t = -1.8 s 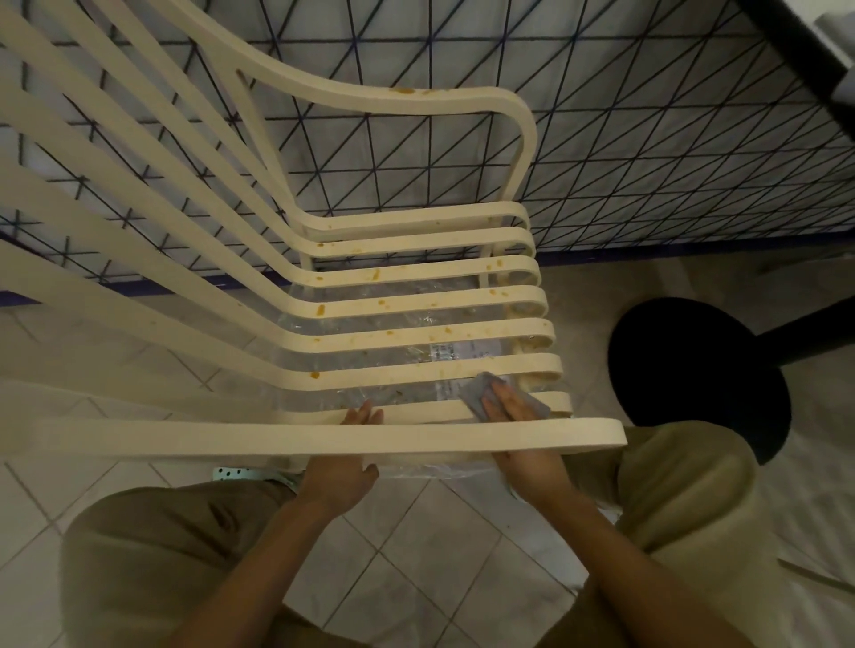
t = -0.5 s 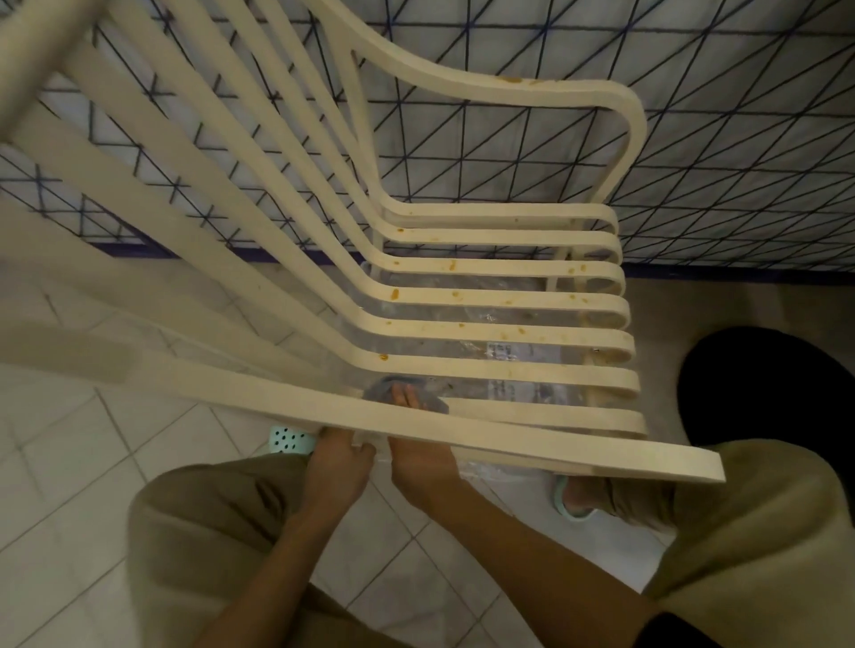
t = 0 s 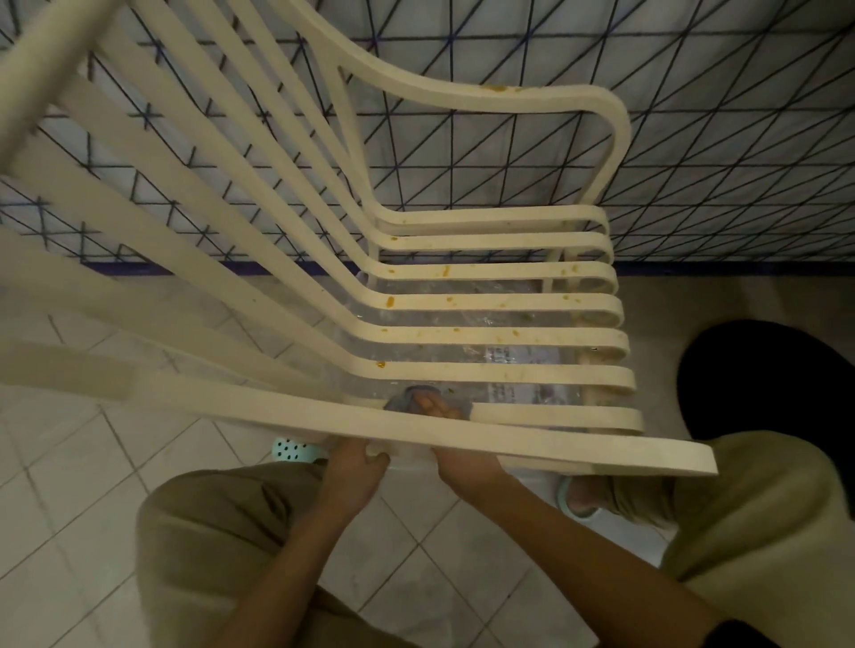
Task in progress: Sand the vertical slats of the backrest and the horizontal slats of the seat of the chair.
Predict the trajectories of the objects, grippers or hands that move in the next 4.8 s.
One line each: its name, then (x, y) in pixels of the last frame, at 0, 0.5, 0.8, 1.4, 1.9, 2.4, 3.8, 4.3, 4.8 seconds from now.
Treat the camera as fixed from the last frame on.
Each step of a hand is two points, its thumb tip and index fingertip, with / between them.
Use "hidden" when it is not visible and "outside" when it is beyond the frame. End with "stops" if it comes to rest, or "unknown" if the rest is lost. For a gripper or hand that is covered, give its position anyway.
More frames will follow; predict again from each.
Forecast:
gray folded sandpaper: (422, 402) (444, 471) (425, 503) (466, 409) (455, 327) (425, 330) (405, 366) hidden hidden
left hand: (383, 455)/(375, 436) (416, 453)/(410, 436) (412, 485)/(421, 467) (413, 411)/(426, 378) (431, 288)/(442, 281) (418, 261)/(429, 262) (403, 298)/(416, 301) (423, 315)/(435, 284) (395, 339)/(402, 331)
right hand: (430, 429)/(419, 411) (472, 446)/(459, 443) (418, 512)/(401, 470) (487, 405)/(451, 367) (454, 315)/(423, 298) (420, 332)/(402, 326) (419, 374)/(394, 371) unknown

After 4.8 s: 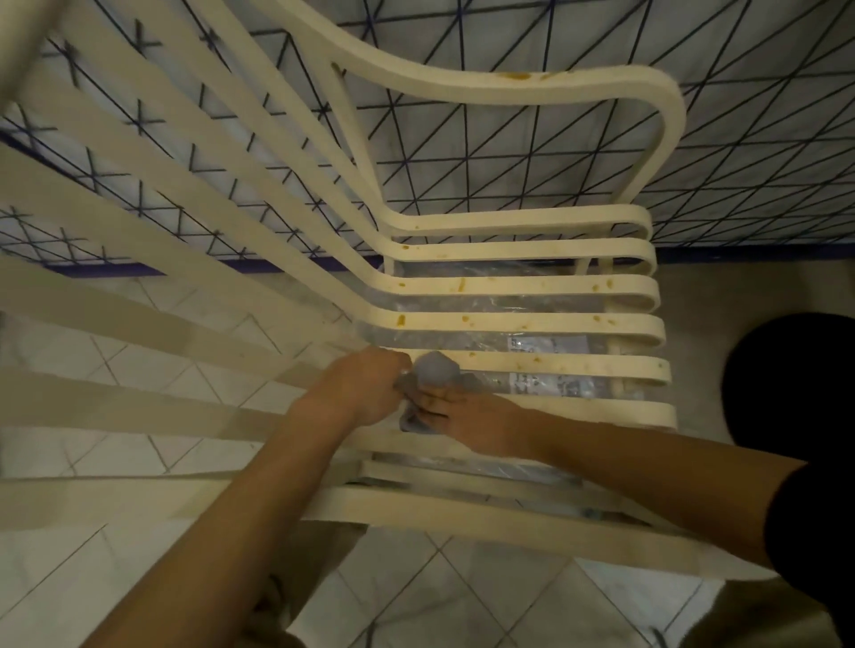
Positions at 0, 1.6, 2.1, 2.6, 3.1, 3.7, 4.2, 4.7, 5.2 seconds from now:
gray folded sandpaper: hidden hidden (455, 405) (320, 368) (89, 319) (251, 353) (219, 346) (240, 357) (231, 360)
left hand: (401, 377)/(411, 362) (408, 389)/(407, 403) (411, 393)/(413, 399) (176, 291)/(204, 266) outside outside outside outside outside

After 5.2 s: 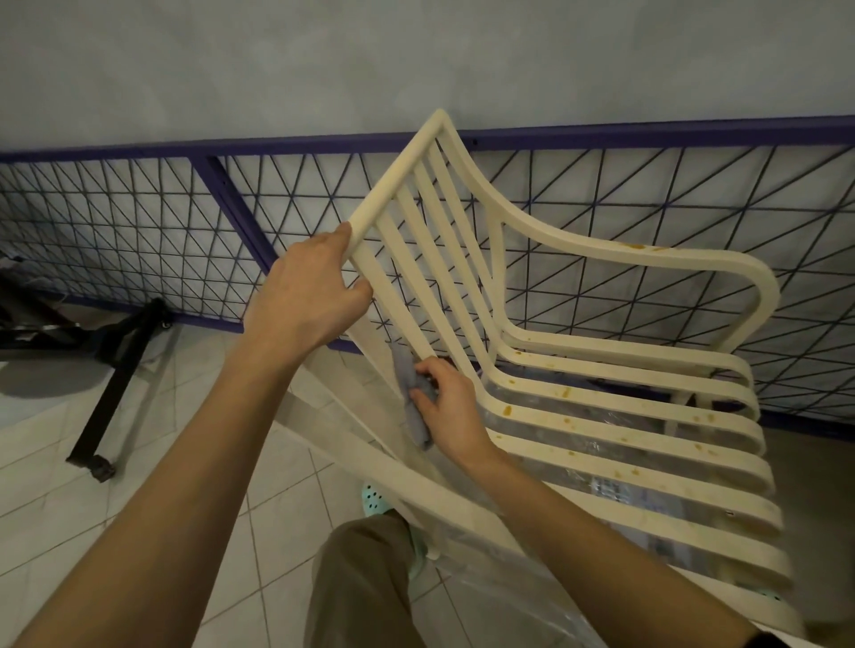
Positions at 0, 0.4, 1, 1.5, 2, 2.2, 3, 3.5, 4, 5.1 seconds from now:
gray folded sandpaper: (412, 393) (403, 387) (360, 341) (427, 412) (371, 375) (391, 379) (472, 475) (510, 499) (632, 527) (702, 551)
left hand: (366, 271)/(346, 210) (367, 272)/(347, 213) (361, 263)/(347, 208) (363, 282)/(344, 226) (366, 286)/(341, 230) (364, 285)/(340, 230) (476, 401)/(484, 389) (516, 422)/(523, 421) (588, 475)/(595, 480) (588, 487)/(587, 489)
right hand: (414, 393)/(407, 379) (408, 377)/(402, 370) (359, 314)/(357, 304) (431, 405)/(424, 401) (376, 339)/(379, 334) (396, 364)/(396, 357) (476, 457)/(470, 448) (512, 498)/(509, 491) (639, 532)/(621, 506) (698, 535)/(697, 530)

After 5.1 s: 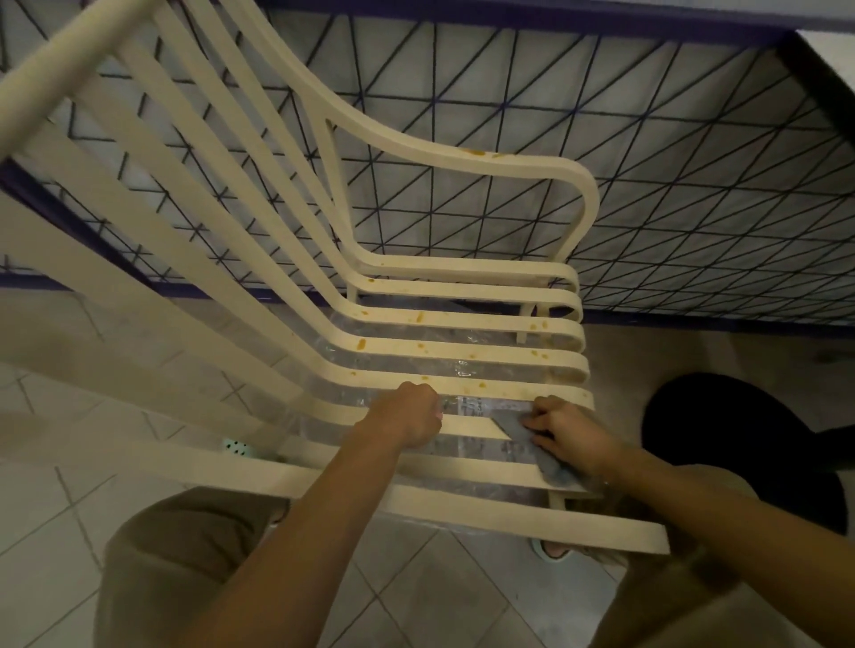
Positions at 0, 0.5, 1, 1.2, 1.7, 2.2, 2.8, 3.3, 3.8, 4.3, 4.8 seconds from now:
gray folded sandpaper: (534, 444) (429, 446) (524, 439) (578, 446) (548, 439) (482, 435) (586, 399) (558, 392) (506, 383) (558, 397) (464, 381)
left hand: (435, 411)/(436, 412) (419, 387)/(418, 380) (436, 405)/(444, 409) (437, 413)/(452, 413) (429, 416)/(441, 414) (434, 409)/(438, 410) (438, 415)/(447, 411) (439, 415)/(448, 414) (442, 419)/(448, 415) stops
right hand: (531, 432)/(532, 427) (414, 418)/(413, 416) (520, 432)/(511, 422) (576, 441)/(566, 423) (546, 434)/(538, 425) (473, 422)/(465, 422) (608, 394)/(595, 377) (556, 410)/(556, 376) (513, 399)/(499, 374) (561, 419)/(548, 401) (479, 393)/(457, 367)

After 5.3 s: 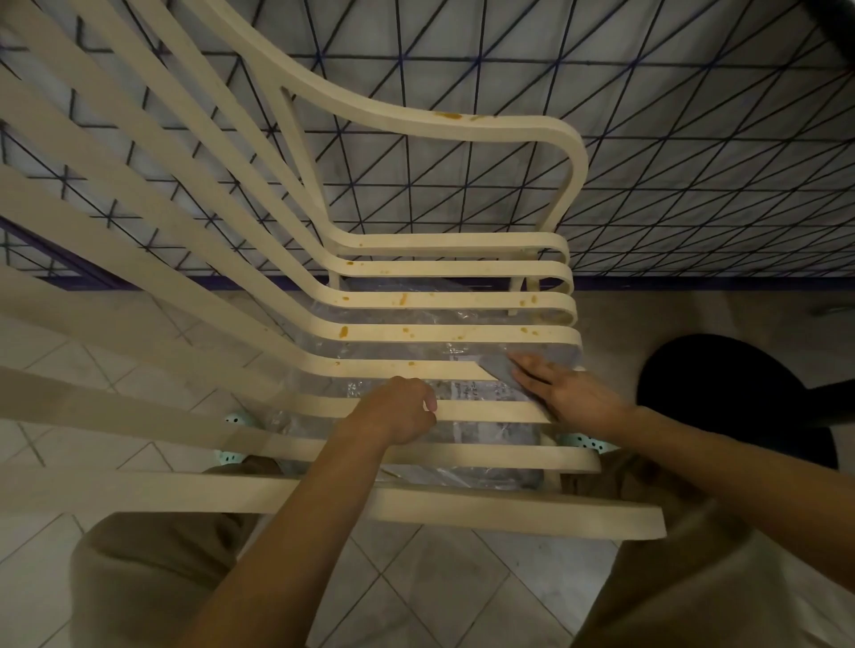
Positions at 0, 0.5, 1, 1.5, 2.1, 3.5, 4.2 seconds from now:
gray folded sandpaper: (518, 366) (464, 362) (424, 364) (497, 370) (389, 350) (366, 360) (526, 367)
left hand: (432, 412)/(435, 409) (435, 413)/(437, 405) (437, 415)/(437, 403) (436, 416)/(442, 404) (404, 362)/(410, 348) (348, 385)/(353, 379) (350, 394)/(357, 389)
right hand: (536, 407)/(507, 359) (483, 394)/(443, 361) (455, 389)/(413, 366) (525, 395)/(487, 362) (401, 384)/(372, 368) (361, 416)/(337, 372) (514, 406)/(493, 357)

